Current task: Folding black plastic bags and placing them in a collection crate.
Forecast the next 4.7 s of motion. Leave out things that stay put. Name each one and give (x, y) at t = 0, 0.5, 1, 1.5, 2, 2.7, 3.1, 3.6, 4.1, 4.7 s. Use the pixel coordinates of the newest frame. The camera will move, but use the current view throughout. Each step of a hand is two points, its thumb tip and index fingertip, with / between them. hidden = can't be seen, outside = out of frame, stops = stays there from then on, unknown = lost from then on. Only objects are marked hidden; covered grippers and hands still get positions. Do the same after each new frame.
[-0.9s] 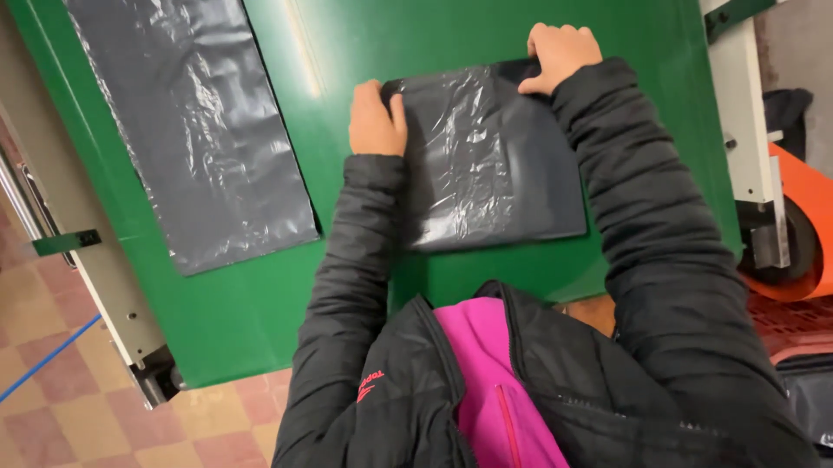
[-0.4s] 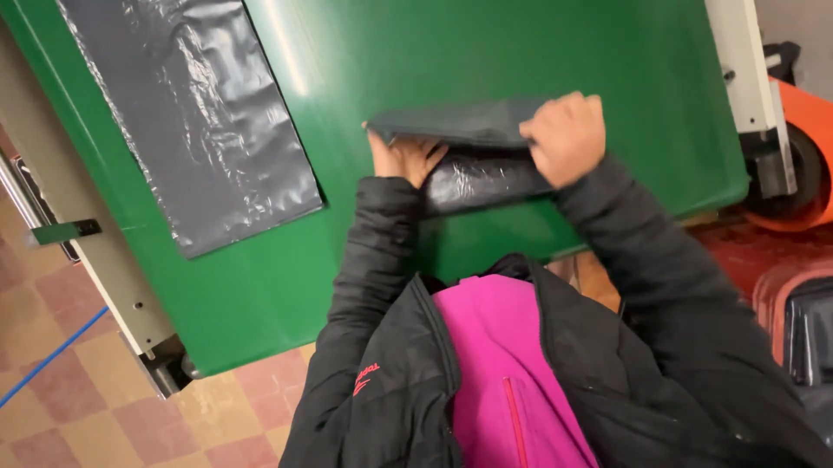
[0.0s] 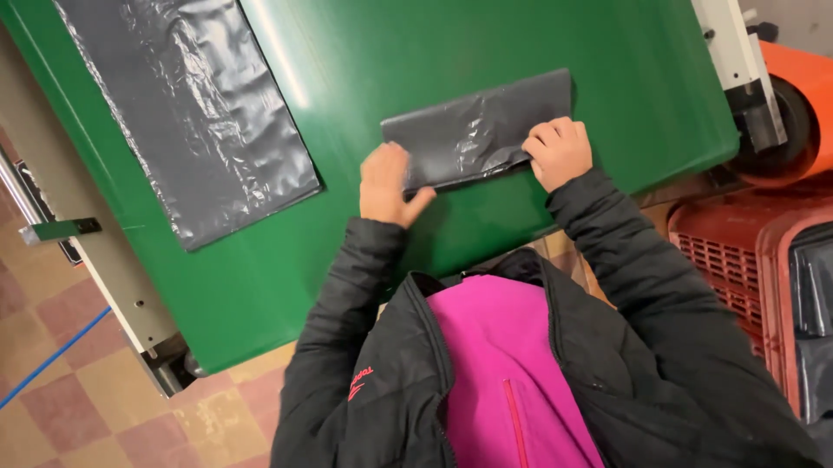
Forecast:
black plastic bag: (476, 130) (518, 145) (504, 145) (411, 211) stops
black plastic bag: (193, 107) (193, 107) (193, 107) (163, 146) (177, 170) (289, 147) (290, 140) (275, 147) (272, 195) (272, 227)
left hand: (416, 178)/(395, 146) (490, 153)/(486, 169) (455, 144)/(432, 132) (287, 207)/(244, 182) (232, 254)/(230, 246) (217, 120)/(219, 127) (223, 127)/(221, 129) (298, 154)/(288, 137) (187, 208)/(229, 180) (276, 272)/(278, 265)
right hand: (534, 154)/(528, 148) (509, 208)/(496, 198) (553, 175)/(552, 162) (285, 143)/(278, 134) (313, 221)/(306, 219) (309, 57)/(310, 48) (322, 49)/(324, 44) (318, 88)/(315, 72) (334, 200)/(321, 199) (293, 287)/(274, 272)

